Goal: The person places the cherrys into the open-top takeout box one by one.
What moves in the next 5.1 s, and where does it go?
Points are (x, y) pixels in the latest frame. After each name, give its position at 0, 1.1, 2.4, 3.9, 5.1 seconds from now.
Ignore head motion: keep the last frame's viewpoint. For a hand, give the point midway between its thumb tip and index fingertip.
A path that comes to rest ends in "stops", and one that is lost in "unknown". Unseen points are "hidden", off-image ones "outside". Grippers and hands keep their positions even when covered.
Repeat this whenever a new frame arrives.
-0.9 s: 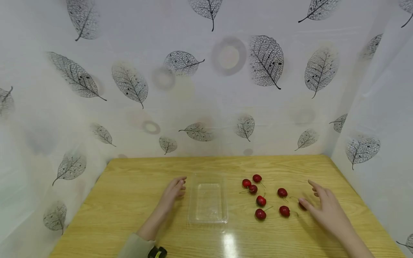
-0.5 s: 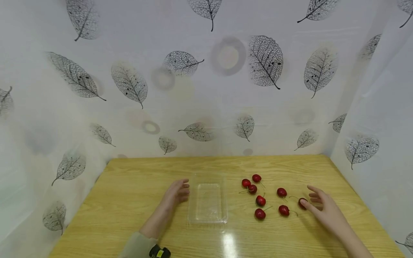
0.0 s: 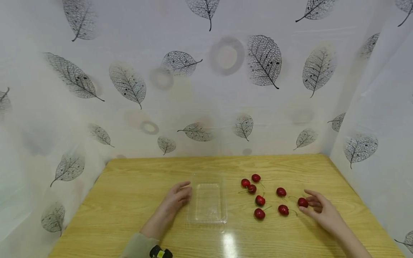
red cherry: (303, 203) (302, 203) (291, 189) (252, 178) (222, 187)
right hand: (303, 198) (300, 203) (290, 190) (249, 178) (220, 188)

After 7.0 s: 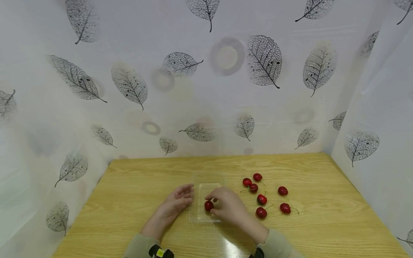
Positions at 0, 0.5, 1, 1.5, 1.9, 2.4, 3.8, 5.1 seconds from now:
right hand: (208, 206) (208, 204) (210, 198) (222, 191) (240, 185) (256, 181) (283, 184) (283, 191)

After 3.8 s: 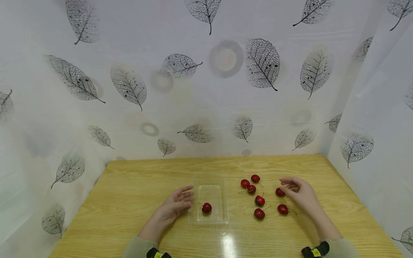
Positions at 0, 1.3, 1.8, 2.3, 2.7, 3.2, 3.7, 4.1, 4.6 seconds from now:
red cherry: (280, 192) (281, 192) (281, 191) (281, 192) (281, 190) (280, 186) (273, 182) (265, 181) (256, 179)
right hand: (281, 185) (281, 192) (281, 192) (280, 192) (281, 191) (280, 186) (273, 182) (265, 181) (257, 179)

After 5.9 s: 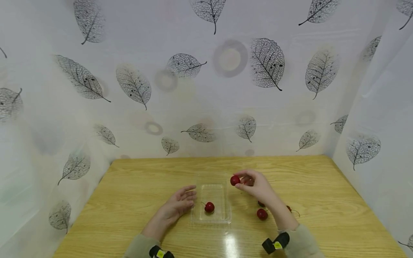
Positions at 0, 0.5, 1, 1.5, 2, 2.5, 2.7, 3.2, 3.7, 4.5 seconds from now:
red cherry: (235, 181) (225, 184) (214, 189) (209, 196) (207, 199) (206, 201) stops
right hand: (234, 181) (225, 184) (214, 189) (208, 196) (207, 200) (206, 201) (205, 200) (206, 197) (210, 190) (235, 181)

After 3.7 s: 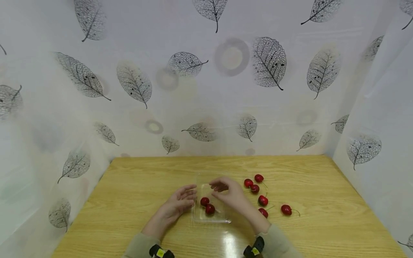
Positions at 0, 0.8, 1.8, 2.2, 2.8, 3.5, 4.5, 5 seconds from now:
right hand: (210, 190) (236, 181) (260, 181) (269, 183) (277, 188) (284, 198) (283, 210) (283, 209)

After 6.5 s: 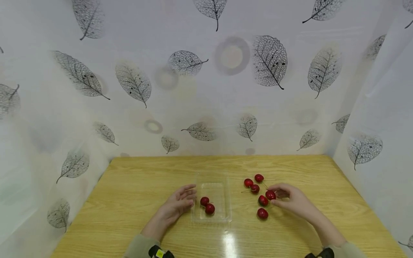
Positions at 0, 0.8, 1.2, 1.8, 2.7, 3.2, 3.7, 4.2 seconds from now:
red cherry: (270, 195) (249, 184) (240, 183) (230, 184) (215, 191) (212, 197) (211, 200) (211, 201)
right hand: (268, 196) (248, 185) (238, 184) (228, 185) (214, 193) (210, 198) stops

